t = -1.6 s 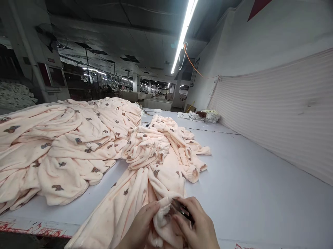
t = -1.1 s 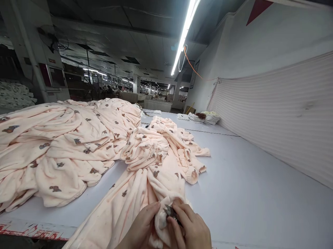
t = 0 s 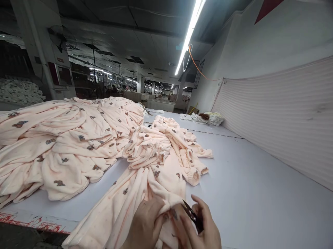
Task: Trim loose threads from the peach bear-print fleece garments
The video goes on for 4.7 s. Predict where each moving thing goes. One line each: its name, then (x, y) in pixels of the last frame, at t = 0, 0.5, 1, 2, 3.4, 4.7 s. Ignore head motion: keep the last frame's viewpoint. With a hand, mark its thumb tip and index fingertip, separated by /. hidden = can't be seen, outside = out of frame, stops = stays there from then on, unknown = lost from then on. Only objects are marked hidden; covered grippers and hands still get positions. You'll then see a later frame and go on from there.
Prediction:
black thread snips: (193, 216) (177, 222) (180, 218) (197, 206) (186, 223) (191, 213)
bunch of peach bear-print fleece pants: (147, 190) (146, 191) (148, 190) (151, 185) stops
left hand: (162, 213)/(167, 211) (154, 219)/(154, 229) (157, 219)/(161, 225) (180, 205)/(178, 209) (165, 222)/(171, 216) (172, 199)/(182, 210)
right hand: (184, 210)/(186, 195) (177, 223)/(171, 215) (180, 218)/(174, 211) (194, 204)/(190, 202) (183, 229)/(179, 216) (190, 214)/(185, 204)

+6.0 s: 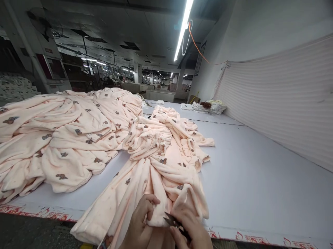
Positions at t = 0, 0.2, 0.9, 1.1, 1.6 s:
black thread snips: (177, 224) (180, 226) (179, 212) (172, 209) (147, 246)
bunch of peach bear-print fleece pants: (150, 180) (149, 180) (147, 179) (146, 181) (139, 191)
left hand: (153, 219)/(149, 223) (154, 218)/(147, 221) (158, 206)/(166, 204) (161, 211)/(165, 215) (142, 208)/(149, 195)
right hand: (174, 224)/(170, 213) (167, 227)/(171, 212) (171, 213)/(169, 201) (169, 210)/(166, 201) (138, 248)/outside

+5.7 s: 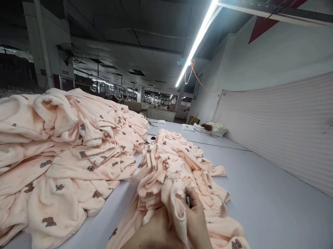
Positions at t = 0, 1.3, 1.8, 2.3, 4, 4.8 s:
black thread snips: (188, 201) (237, 219) (253, 247) hidden hidden hidden
bunch of peach bear-print fleece pants: (169, 204) (177, 212) (177, 209) (173, 212) (166, 213) (179, 218)
right hand: (176, 199)/(178, 195) (228, 213)/(227, 208) (209, 180)/(204, 184) (175, 225)/(177, 203) (182, 169)/(183, 168) (239, 235)/(241, 241)

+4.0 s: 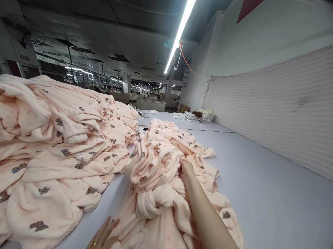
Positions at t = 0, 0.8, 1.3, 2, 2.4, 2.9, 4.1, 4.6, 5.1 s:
black thread snips: hidden hidden outside outside (162, 234) outside outside outside (173, 243)
bunch of peach bear-print fleece pants: (164, 197) (176, 199) (168, 205) (164, 206) (162, 200) (161, 204) (166, 204) (167, 204) (170, 201)
right hand: (176, 156)/(177, 155) (227, 203)/(228, 207) outside/(167, 243) outside (157, 237)/(157, 237) outside/(149, 240) outside outside (164, 243)/(160, 232)

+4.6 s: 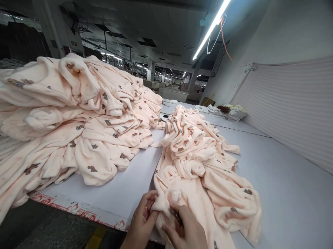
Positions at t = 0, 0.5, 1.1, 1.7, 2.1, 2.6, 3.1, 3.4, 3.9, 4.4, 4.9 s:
black thread snips: (177, 217) (190, 211) (188, 212) (191, 211) (195, 212) (194, 218) outside outside outside outside outside
bunch of peach bear-print fleece pants: (188, 180) (193, 178) (195, 180) (198, 181) (198, 182) (198, 186) (194, 191) (208, 201) (213, 204) (213, 202) (200, 194)
left hand: (159, 207)/(160, 195) (164, 195)/(174, 198) (171, 200)/(181, 204) (177, 205)/(188, 208) (179, 205)/(189, 207) (186, 205)/(192, 204) (170, 171)/(166, 167) outside outside (213, 242)/outside (202, 208)/(201, 210)
right hand: (171, 219)/(169, 208) (184, 207)/(180, 199) (186, 213)/(181, 201) (189, 212)/(184, 204) (194, 211)/(188, 208) (195, 217)/(189, 211) unknown

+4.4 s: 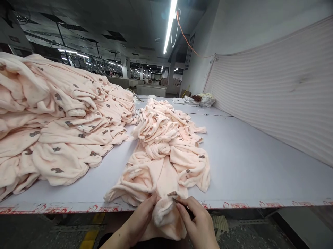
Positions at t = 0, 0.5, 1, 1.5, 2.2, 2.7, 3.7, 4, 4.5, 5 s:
black thread snips: (184, 207) (164, 215) (147, 221) (165, 202) (165, 198) (170, 194) (205, 179) (199, 180) (183, 164) (184, 159)
bunch of peach bear-print fleece pants: (161, 165) (159, 166) (157, 165) (155, 163) (155, 162) (155, 159) (115, 143) stops
bunch of peach bear-print fleece tops: (180, 118) (180, 118) (180, 118) (180, 118) (180, 118) (180, 118) (171, 137) (171, 149) stops
left hand: (160, 190)/(172, 198) (163, 175)/(162, 177) (153, 167)/(157, 165) (144, 205)/(143, 195) (146, 192)/(156, 195) (153, 188)/(160, 196) unknown
right hand: (178, 205)/(174, 202) (149, 239)/(151, 225) (146, 222)/(143, 216) (154, 201)/(157, 202) (162, 198)/(159, 197) (169, 193)/(168, 194) (194, 180)/(193, 172) (195, 177)/(192, 174) (178, 161)/(177, 163) (178, 156)/(176, 158)

